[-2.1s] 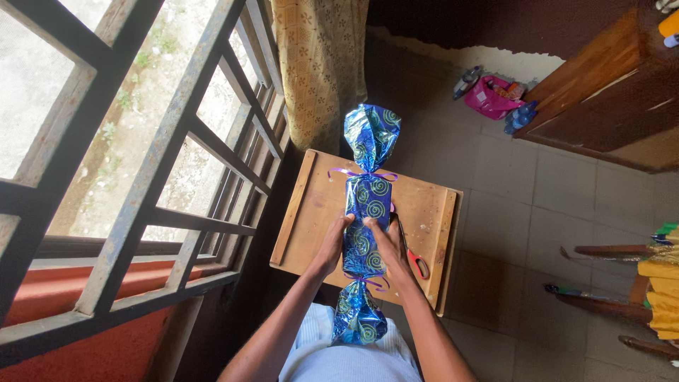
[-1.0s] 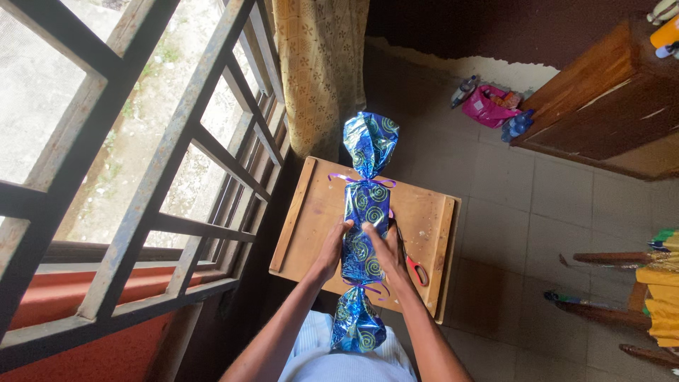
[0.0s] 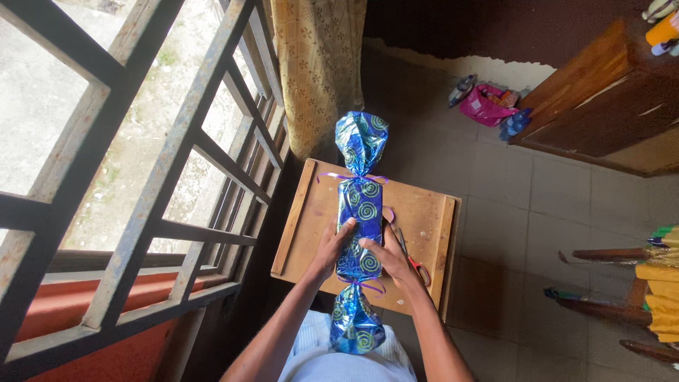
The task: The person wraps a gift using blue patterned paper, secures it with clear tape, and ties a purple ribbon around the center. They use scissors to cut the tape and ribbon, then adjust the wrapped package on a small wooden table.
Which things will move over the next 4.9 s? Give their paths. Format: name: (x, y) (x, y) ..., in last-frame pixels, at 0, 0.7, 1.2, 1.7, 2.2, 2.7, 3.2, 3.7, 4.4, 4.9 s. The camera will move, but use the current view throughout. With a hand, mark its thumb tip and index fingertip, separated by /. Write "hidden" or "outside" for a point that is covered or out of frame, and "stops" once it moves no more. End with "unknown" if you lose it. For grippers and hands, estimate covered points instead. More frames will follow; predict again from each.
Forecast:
blue foil-wrapped gift: (360, 229) (326, 233) (327, 240) (329, 234) stops
roll of clear tape: hidden (370, 262) (370, 262) (367, 260) (372, 254) (373, 264) (366, 271) (367, 293) (351, 285) (345, 278)
left hand: (352, 220)/(358, 216) (329, 232)/(321, 217) (318, 239)/(302, 224) (362, 279)/(364, 270) (376, 269)/(373, 261) (382, 265)/(371, 265) (373, 267)/(365, 266) (371, 272)/(371, 269) (368, 265)/(363, 272) (363, 257)/(356, 265)
right hand: (362, 240)/(370, 216) (401, 247)/(407, 236) (393, 288)/(396, 277) (374, 284)/(383, 270) (385, 263)/(390, 261) (387, 257)/(391, 256) (387, 254)/(393, 255) (389, 250)/(394, 250) (399, 255)/(411, 257) (397, 273)/(413, 268)

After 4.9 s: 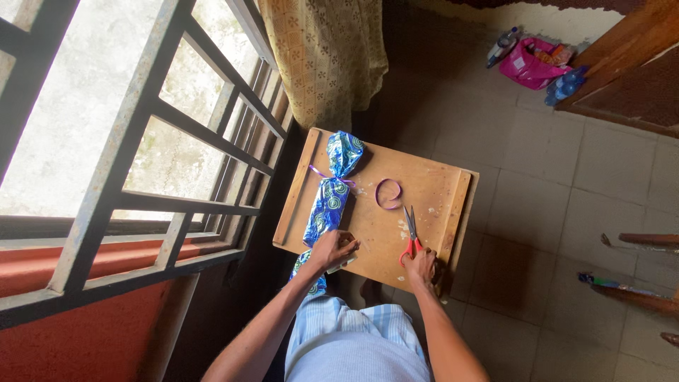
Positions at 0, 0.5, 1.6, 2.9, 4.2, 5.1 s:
roll of clear tape: (339, 261) (342, 254) (342, 251) (371, 245) stops
red-handled scissors: (413, 238) (394, 259) (379, 272) (408, 261) (412, 248) (355, 311)
left hand: (359, 241)/(354, 248) (357, 229)/(353, 240) (360, 229)/(355, 240) (375, 253)/(383, 223) (364, 219)/(373, 223) (354, 224)/(368, 227)
right hand: (406, 254)/(423, 250) (397, 278)/(403, 268) (392, 292)/(393, 289) (410, 281)/(429, 262) (412, 256)/(433, 244) (391, 219)/(386, 214)

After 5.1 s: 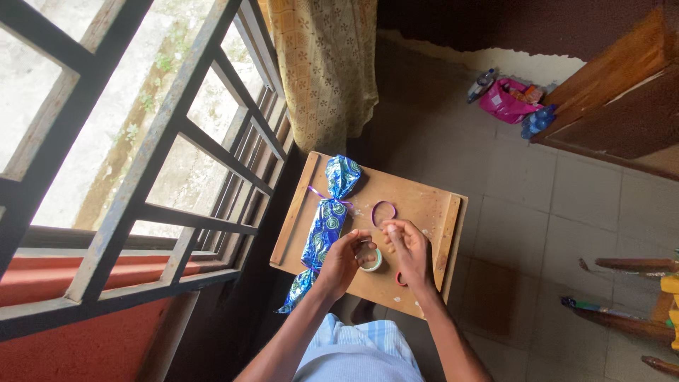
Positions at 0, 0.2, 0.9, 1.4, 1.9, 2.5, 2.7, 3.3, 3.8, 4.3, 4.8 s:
strip of clear tape: (371, 232) (367, 232) (368, 241) (371, 239) (374, 238) (375, 235) (375, 230) (371, 267) (374, 271) (383, 268) (382, 261)
left hand: (354, 232)/(367, 235) (355, 233)/(363, 234) (354, 240)/(362, 239) (362, 243)/(366, 241) (365, 247)/(368, 241) (363, 243)/(366, 239) (366, 255)/(368, 251) (366, 277)/(369, 272) (367, 280)/(371, 275) (367, 271)/(371, 266) (367, 275)/(367, 265)
right hand: (389, 226)/(383, 223) (385, 233)/(378, 231) (381, 243)/(377, 237) (382, 245)/(382, 235) (387, 242)/(385, 233) (391, 247)/(388, 232) (398, 244)/(386, 232) (378, 271)/(376, 269) (378, 276)/(385, 274) (396, 250)/(394, 255) (393, 243)/(390, 249)

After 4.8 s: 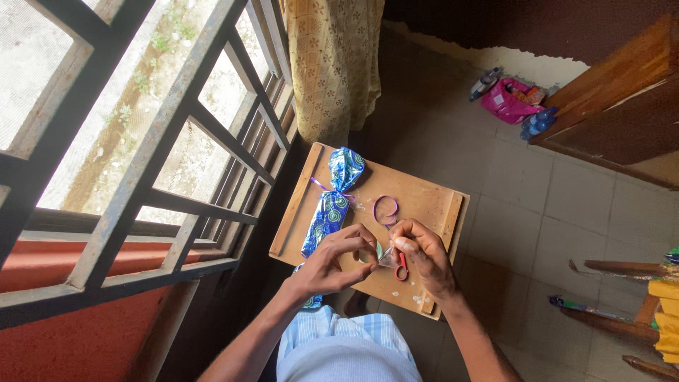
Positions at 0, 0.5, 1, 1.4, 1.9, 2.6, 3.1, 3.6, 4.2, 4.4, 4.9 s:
strip of clear tape: (387, 257) (390, 255) (392, 247) (393, 241) (393, 240) (390, 227) (390, 224) (376, 232) (366, 231) (360, 236) (340, 238)
left hand: (372, 271)/(372, 261) (384, 265)/(380, 251) (379, 267)/(377, 258) (363, 256)/(372, 247) (382, 256)/(379, 242) (359, 231)/(366, 236) (365, 227)/(370, 229) (346, 221)/(358, 225) (349, 228)/(356, 229) (342, 230)/(349, 232) (323, 240)/(328, 242)
right hand: (400, 240)/(396, 245) (399, 236)/(396, 239) (410, 229)/(402, 232) (411, 226)/(404, 230) (412, 225)/(407, 228) (420, 220)/(413, 224) (414, 228)/(409, 230) (409, 235)/(395, 236) (381, 233)/(391, 221) (374, 236)/(384, 222) (355, 240)/(364, 229)

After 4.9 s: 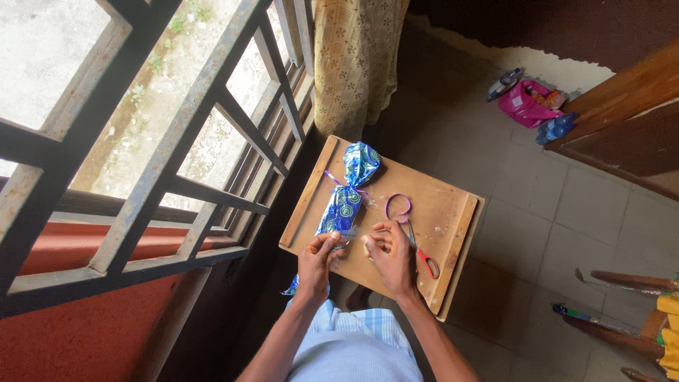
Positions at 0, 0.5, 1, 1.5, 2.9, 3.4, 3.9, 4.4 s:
strip of clear tape: (352, 238) (331, 259) (330, 246) (334, 243) (332, 238) (335, 238) stops
left hand: (334, 238)/(340, 240) (321, 253)/(321, 256) (321, 239)/(320, 242) (324, 238)/(323, 241) (317, 229)/(315, 234) (328, 235)/(317, 225) (334, 231)/(315, 227) (334, 231)/(316, 226)
right hand: (367, 241)/(376, 230) (342, 260)/(343, 258) (341, 246)/(343, 244) (344, 243)/(347, 242) (346, 235)/(349, 234) (343, 236)/(346, 237) (347, 236)/(348, 237) (348, 235)/(359, 235)

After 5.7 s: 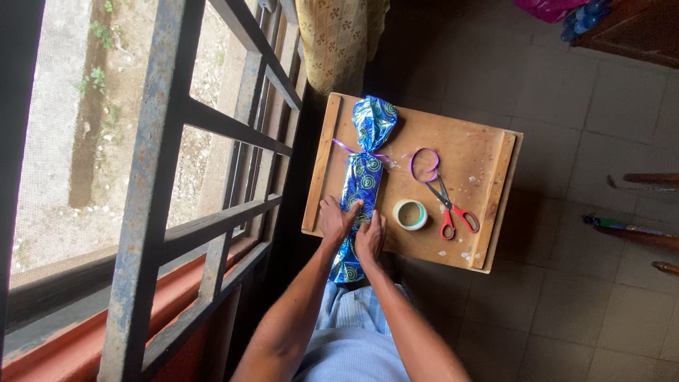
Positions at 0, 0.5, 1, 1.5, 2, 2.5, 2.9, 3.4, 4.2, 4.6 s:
blue foil-wrapped gift: (360, 193) (365, 200) (368, 200) (368, 193) (373, 182) (404, 160) (414, 159) (422, 165) (417, 159) (397, 158)
left hand: (364, 202)/(337, 204) (349, 207)/(343, 209) (352, 224)/(346, 213) (357, 214)/(346, 207) (364, 242)/(361, 222) (351, 274)/(354, 258) (350, 242)/(351, 252) (354, 240)/(345, 248) (332, 230)/(320, 222) (312, 205)/(314, 195)
right hand: (367, 221)/(375, 211) (369, 217)/(370, 218) (375, 214)/(375, 217) (375, 209)/(379, 209) (379, 202)/(383, 199) (405, 179)/(406, 175) (414, 174)/(409, 169) (421, 173)/(420, 166) (417, 176)/(414, 169) (405, 184)/(402, 178)

